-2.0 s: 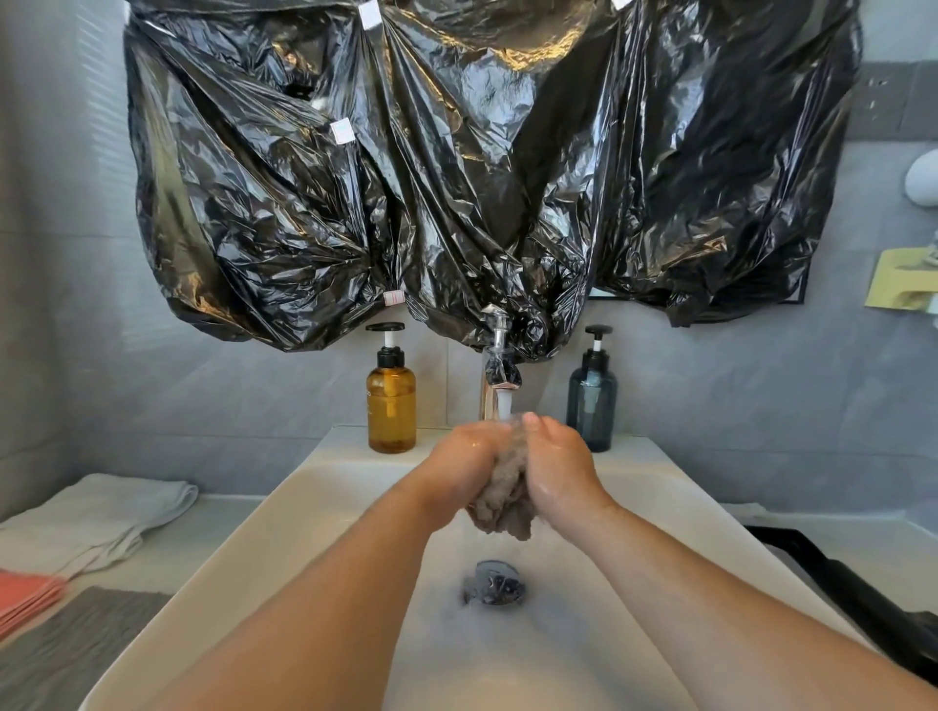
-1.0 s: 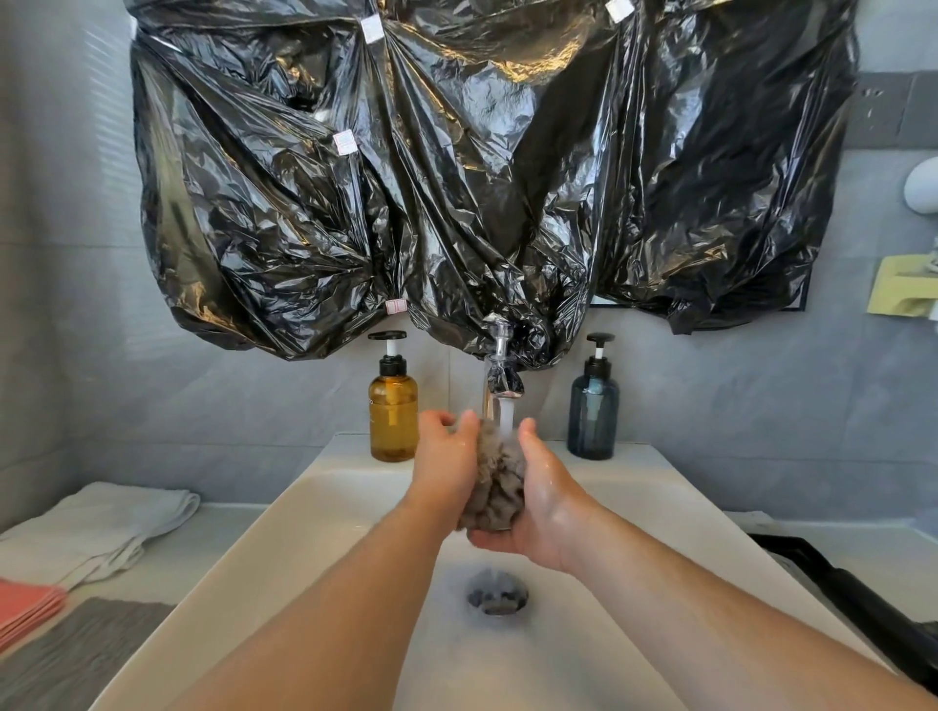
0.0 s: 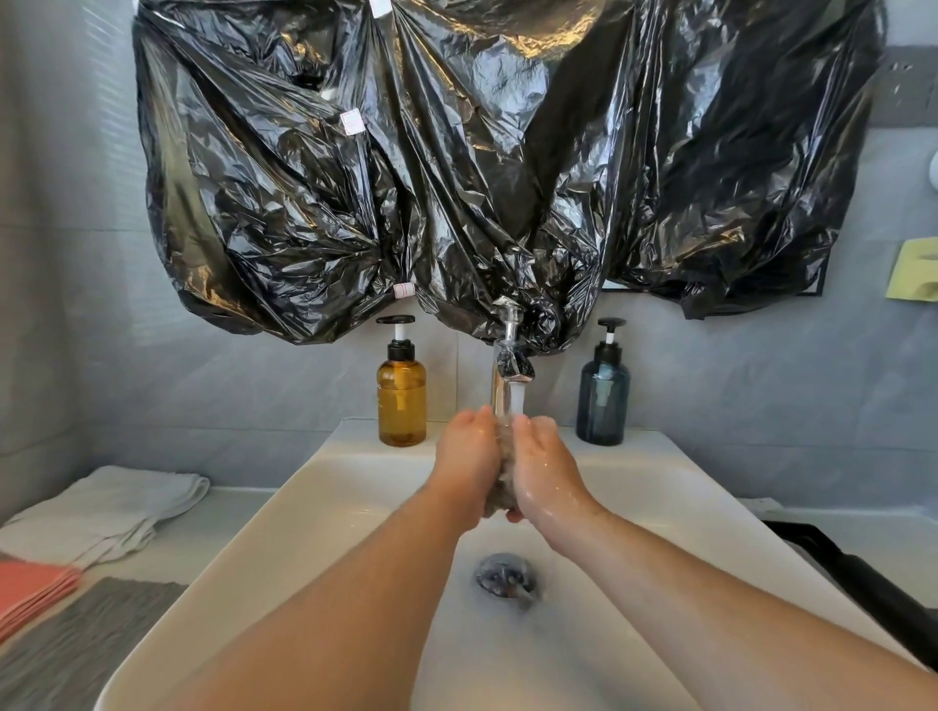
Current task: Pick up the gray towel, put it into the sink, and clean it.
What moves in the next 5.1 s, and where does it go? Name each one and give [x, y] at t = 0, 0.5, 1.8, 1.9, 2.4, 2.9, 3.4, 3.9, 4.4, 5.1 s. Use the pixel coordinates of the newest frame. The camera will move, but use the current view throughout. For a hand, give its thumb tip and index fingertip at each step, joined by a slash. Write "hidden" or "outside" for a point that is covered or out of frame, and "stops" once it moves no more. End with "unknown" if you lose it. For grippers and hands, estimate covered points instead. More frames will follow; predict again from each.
gray towel: [503, 472] [523, 437] [508, 455] [517, 476] [504, 441] [515, 471] [521, 478] [510, 498] [529, 466] [507, 480]
left hand: [488, 410]/[504, 432] [508, 399]/[525, 424] [497, 419]/[515, 429] [517, 457]/[533, 468] [470, 397]/[482, 403] [523, 391]/[543, 436] [482, 388]/[501, 397] [489, 428]/[505, 427] [504, 409]/[526, 412] [484, 397]/[489, 410]
right hand: [521, 411]/[499, 437] [552, 414]/[536, 406] [530, 409]/[505, 421] [532, 415]/[505, 433] [528, 423]/[513, 422] [537, 395]/[536, 425] [500, 403]/[497, 441] [523, 412]/[509, 414] [556, 437]/[546, 438] [520, 418]/[496, 431]

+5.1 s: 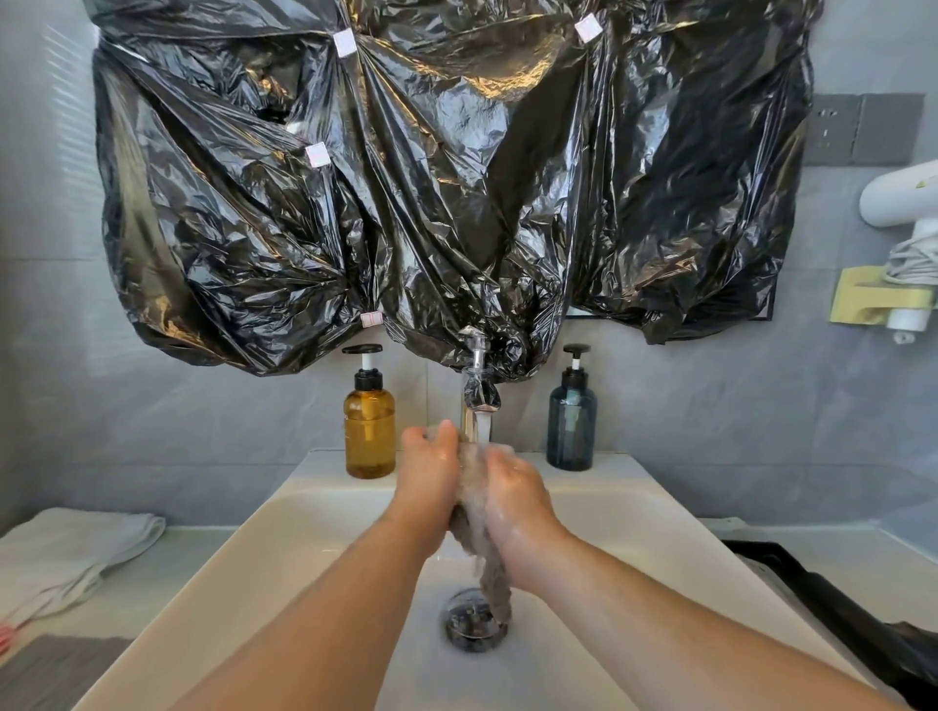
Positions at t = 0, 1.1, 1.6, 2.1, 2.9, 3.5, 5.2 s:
gray towel: [475, 510] [492, 542] [487, 459] [474, 495] [464, 529] [476, 473] [471, 498]
left hand: [451, 426]/[456, 439] [480, 464]/[497, 474] [468, 437]/[499, 456] [478, 462]/[497, 471] [466, 458]/[476, 459] [441, 419]/[456, 437] [440, 421]/[469, 455]
right hand: [487, 447]/[464, 460] [504, 442]/[479, 459] [533, 428]/[511, 407] [488, 446]/[467, 462] [490, 441]/[460, 460] [504, 417]/[506, 447] [492, 444]/[456, 485]

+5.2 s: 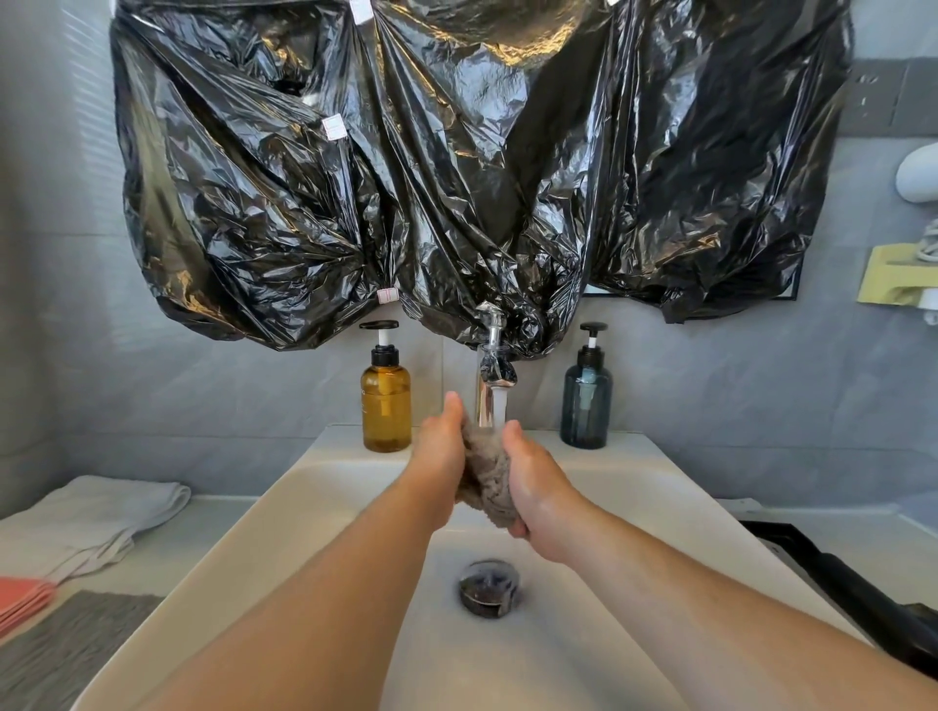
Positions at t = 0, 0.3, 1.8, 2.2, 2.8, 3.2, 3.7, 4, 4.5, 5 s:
gray towel: [487, 472] [494, 477] [488, 467] [510, 452] [496, 481] [490, 432] [496, 464] [510, 469] [485, 460] [494, 443]
left hand: [456, 396]/[485, 431] [488, 437]/[506, 458] [485, 413]/[492, 427] [497, 447]/[504, 435] [485, 440]/[509, 446] [459, 402]/[475, 406] [479, 435]/[500, 454] [507, 439]/[523, 503] [470, 416]/[486, 432] [469, 429]/[471, 423]
right hand: [507, 419]/[472, 459] [494, 448]/[489, 451] [494, 425]/[482, 461] [543, 419]/[520, 421] [509, 417]/[482, 438] [507, 398]/[475, 444] [515, 411]/[489, 448] [547, 398]/[526, 425] [504, 414]/[484, 431] [520, 429]/[500, 424]

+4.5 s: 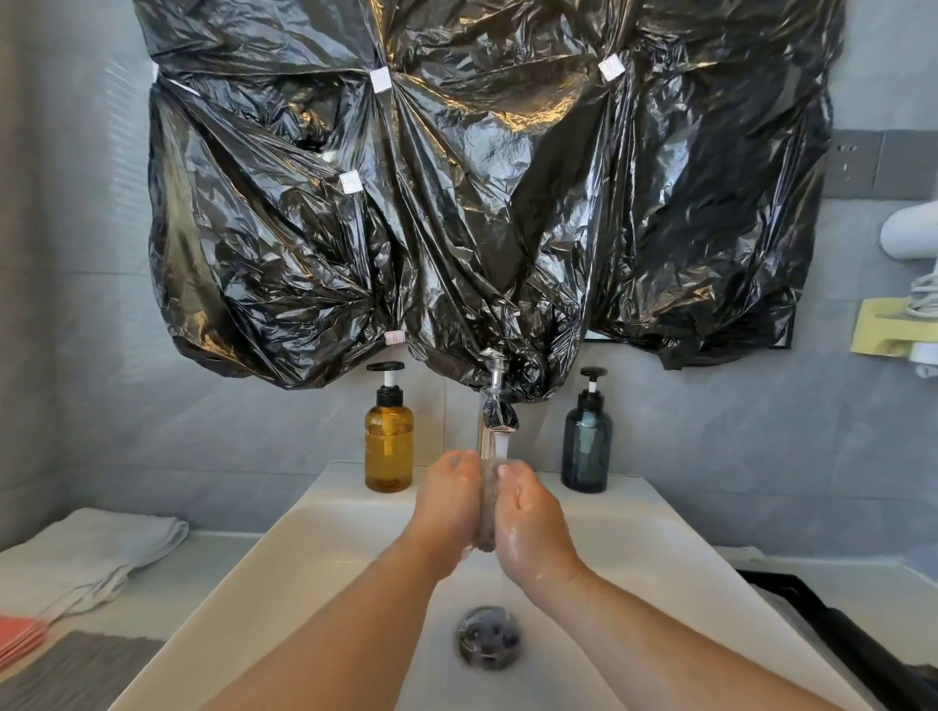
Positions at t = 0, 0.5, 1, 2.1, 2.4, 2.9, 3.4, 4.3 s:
gray towel: [487, 506] [496, 488] [504, 512] [518, 502] [537, 527] [503, 502] [475, 485] [506, 529]
left hand: [472, 460]/[488, 477] [471, 473]/[473, 467] [507, 479]/[514, 499] [515, 465]/[523, 490] [530, 487]/[531, 516] [466, 444]/[490, 448] [447, 447]/[463, 448] [526, 490]/[526, 486]
right hand: [506, 460]/[486, 476] [521, 474]/[502, 469] [534, 460]/[512, 475] [533, 424]/[541, 455] [544, 410]/[568, 446] [520, 448]/[485, 488] [499, 456]/[454, 494] [524, 456]/[502, 474]

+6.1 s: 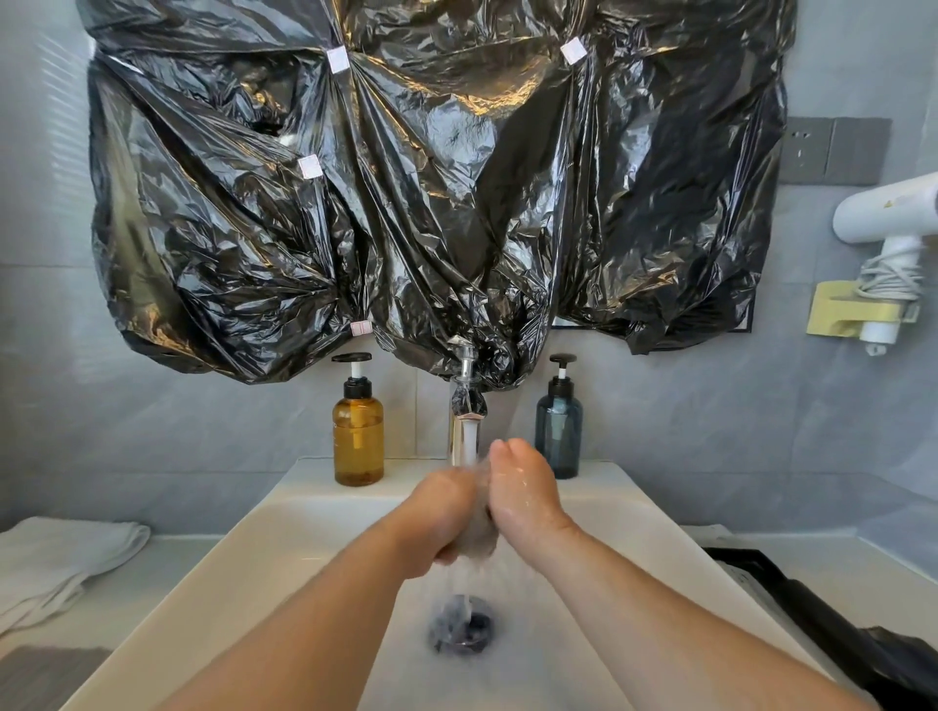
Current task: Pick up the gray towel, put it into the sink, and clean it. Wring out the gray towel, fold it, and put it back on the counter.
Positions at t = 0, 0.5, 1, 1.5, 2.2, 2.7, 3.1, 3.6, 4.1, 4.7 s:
gray towel: [478, 520] [468, 510] [428, 432] [398, 294] [486, 103] [562, 78] [532, 45] [484, 39] [518, 48] outside
left hand: [481, 468]/[493, 497] [457, 488]/[460, 489] [421, 415]/[421, 419] [379, 284]/[392, 237] [448, 147]/[471, 166] [485, 4]/outside [545, 20]/[499, 67] outside [468, 56]/outside [451, 38]/[472, 61]
right hand: [501, 444]/[488, 467] [501, 457]/[483, 467] [440, 350]/[459, 390] [452, 271]/[462, 258] outside [597, 67]/[491, 92] [539, 1]/[508, 9] [558, 26]/[466, 82] outside/[456, 40] outside/[470, 12]

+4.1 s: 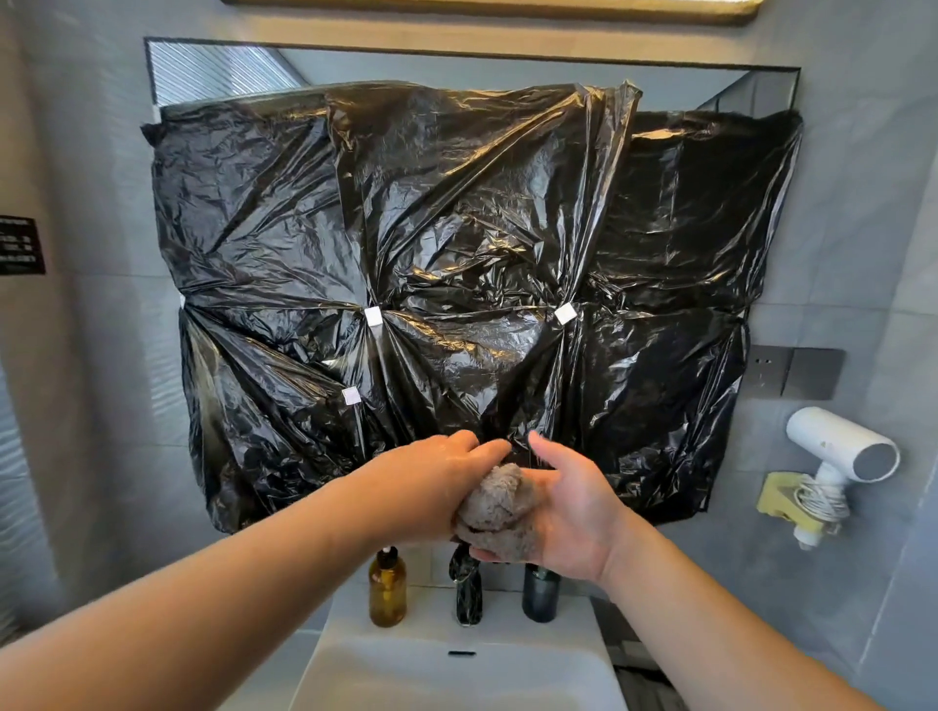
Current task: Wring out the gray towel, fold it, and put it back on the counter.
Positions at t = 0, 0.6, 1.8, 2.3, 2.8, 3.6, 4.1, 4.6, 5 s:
gray towel: [498, 513] [493, 496] [495, 495] [488, 482] [479, 483] [467, 466] [460, 473] [464, 463] [480, 474]
left hand: [466, 509]/[517, 436] [455, 501]/[470, 485] [460, 520]/[489, 455] [436, 496]/[449, 495] [447, 507]/[461, 471] [436, 481]/[444, 476] [426, 495]/[437, 496] [449, 490]/[465, 483] [484, 524]/[464, 498]
right hand: [510, 450]/[459, 485] [484, 500]/[465, 519] [478, 483]/[461, 520] [479, 487]/[474, 507] [481, 511]/[480, 510] [474, 491]/[463, 492] [486, 498]/[478, 483] [470, 479]/[463, 464] [484, 417]/[488, 430]

